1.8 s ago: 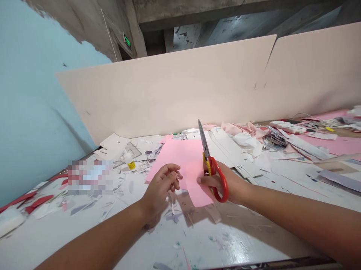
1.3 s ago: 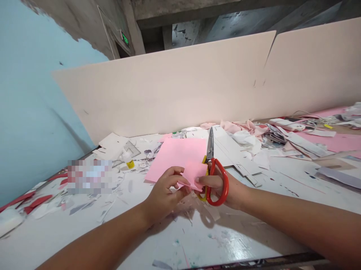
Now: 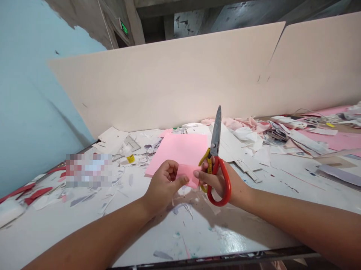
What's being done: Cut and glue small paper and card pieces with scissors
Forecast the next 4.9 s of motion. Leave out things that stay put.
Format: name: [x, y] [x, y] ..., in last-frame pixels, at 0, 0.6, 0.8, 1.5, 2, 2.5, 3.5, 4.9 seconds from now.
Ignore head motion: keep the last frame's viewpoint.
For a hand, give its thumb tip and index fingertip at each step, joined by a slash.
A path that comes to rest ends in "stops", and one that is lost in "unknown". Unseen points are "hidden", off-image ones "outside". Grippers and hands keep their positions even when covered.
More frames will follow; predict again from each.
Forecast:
small pink paper piece: [189, 175] [189, 177] [189, 177] [190, 182] [188, 178] [191, 171] [169, 150] [168, 152]
red and yellow scissors: [214, 159] [215, 160] [214, 160] [211, 162] [209, 162] [215, 158] [207, 165] [202, 175]
left hand: [188, 174]/[180, 171] [190, 176]/[183, 177] [190, 176]/[182, 177] [191, 181]/[183, 181] [195, 182]/[189, 179] [191, 174]/[185, 174] [167, 154]/[163, 156] [167, 155]/[163, 157]
right hand: [196, 172]/[205, 171] [196, 172]/[206, 171] [195, 172]/[206, 171] [195, 176]/[203, 176] [194, 177]/[204, 172] [196, 167]/[207, 168] [198, 174]/[199, 174] [197, 179]/[201, 189]

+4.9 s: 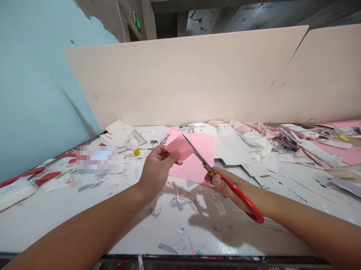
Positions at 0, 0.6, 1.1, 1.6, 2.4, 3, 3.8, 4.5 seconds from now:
small pink paper piece: [180, 149] [180, 148] [179, 149] [179, 150] [180, 151] [190, 161] [201, 177] [203, 180]
red and yellow scissors: [214, 174] [215, 173] [214, 173] [213, 175] [212, 176] [221, 166] stops
left hand: [179, 151]/[175, 153] [178, 151]/[174, 154] [178, 151]/[175, 154] [178, 153]/[174, 155] [179, 153]/[174, 157] [189, 163]/[183, 165] [195, 166]/[194, 176] [200, 173]/[197, 175]
right hand: [210, 177]/[210, 188] [208, 173]/[222, 189] [205, 174]/[221, 187] [203, 176]/[221, 188] [203, 186]/[218, 191] [213, 168]/[210, 181] [208, 181]/[215, 184] [206, 173]/[209, 174]

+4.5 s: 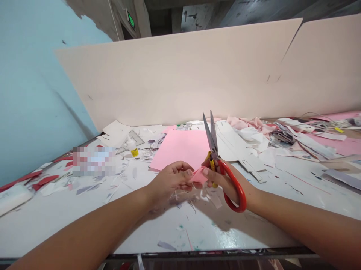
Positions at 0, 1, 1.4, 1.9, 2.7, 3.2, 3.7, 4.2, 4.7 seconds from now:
small pink paper piece: [199, 177] [197, 174] [194, 181] [199, 173] [195, 167] [190, 169] [194, 172] [196, 173] [195, 176]
red and yellow scissors: [218, 162] [221, 160] [215, 162] [222, 154] [226, 156] [231, 156] stops
left hand: [195, 171]/[193, 173] [189, 165]/[188, 161] [186, 171]/[181, 154] [189, 168]/[184, 167] [185, 163]/[181, 164] [189, 164]/[184, 167] [194, 168]/[187, 168] [193, 170]/[187, 170] [193, 172]/[186, 173]
right hand: [201, 170]/[205, 171] [203, 176]/[203, 168] [206, 185]/[202, 173] [213, 167]/[211, 158] [224, 149]/[220, 142] [192, 173]/[191, 176] [201, 171]/[202, 178] [200, 163]/[201, 169] [196, 174]/[196, 179]

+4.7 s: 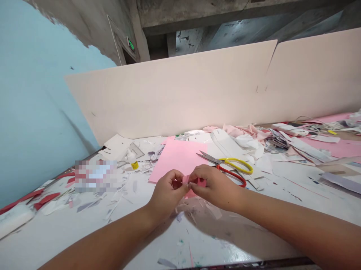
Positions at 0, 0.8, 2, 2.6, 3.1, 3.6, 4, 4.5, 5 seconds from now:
small pink paper piece: [193, 186] [188, 190] [191, 186] [182, 164] [179, 163] [181, 165] [184, 169] [198, 191] [199, 190]
large pink paper sheet: [179, 160] [179, 160] [179, 160] [179, 160] [179, 160] [182, 166] [175, 156] [192, 109] [235, 107]
left hand: [190, 183]/[184, 184] [185, 189]/[186, 191] [189, 182]/[184, 183] [173, 165]/[167, 167] [171, 164]/[165, 166] [172, 166]/[166, 166] [173, 168]/[169, 170] [183, 182]/[178, 182] [188, 184]/[184, 184]
right hand: [194, 184]/[194, 190] [192, 185]/[193, 190] [197, 180]/[198, 183] [212, 149]/[218, 158] [223, 162]/[219, 167] [210, 177]/[195, 175] [196, 168]/[196, 170] [209, 122]/[209, 124] [238, 117]/[237, 118]

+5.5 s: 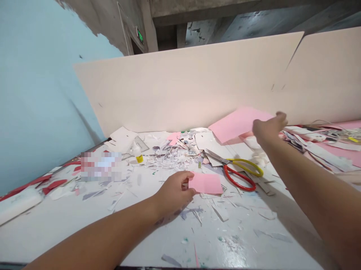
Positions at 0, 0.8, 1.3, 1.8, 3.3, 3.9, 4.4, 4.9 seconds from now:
large pink paper sheet: [241, 124] [272, 127] stops
floral print fabric piece: [191, 137] [186, 139] [193, 113] [186, 111] [174, 108] [183, 98] [190, 97] [200, 124]
pale lilac-white fabric piece: hidden hidden [184, 132] [180, 134] [172, 128] [188, 122] [204, 103] [243, 97]
left hand: [195, 190]/[194, 175] [193, 194]/[199, 180] [196, 196]/[197, 172] [185, 169]/[189, 151] [144, 108]/[140, 104] [176, 60]/[182, 64] [173, 77]/[171, 84] [171, 110]/[171, 107]
right hand: [255, 114]/[263, 105] [190, 132]/[191, 132] [200, 98]/[200, 99] [189, 97]/[191, 97] [195, 115]/[198, 118] [184, 105]/[176, 117] [199, 101]/[199, 89] [237, 113]/[232, 101]

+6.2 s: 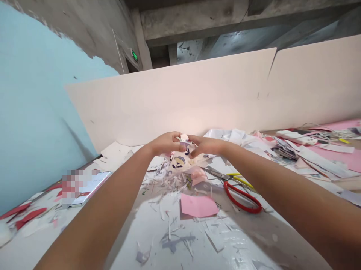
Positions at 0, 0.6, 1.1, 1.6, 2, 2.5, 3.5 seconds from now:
floral print fabric piece: [184, 157] [179, 152] [179, 154] [180, 156] [177, 154] [177, 144] [181, 143]
left hand: [186, 150]/[186, 141] [166, 145]/[163, 148] [167, 145]/[163, 148] [171, 139]/[171, 146] [169, 145]/[160, 146] [153, 135]/[147, 137] [145, 133]/[138, 133]
right hand: [191, 157]/[182, 144] [187, 147]/[192, 149] [185, 148]/[192, 151] [184, 152]/[189, 152] [188, 152]/[195, 151] [201, 148]/[205, 148] [218, 124]/[216, 126]

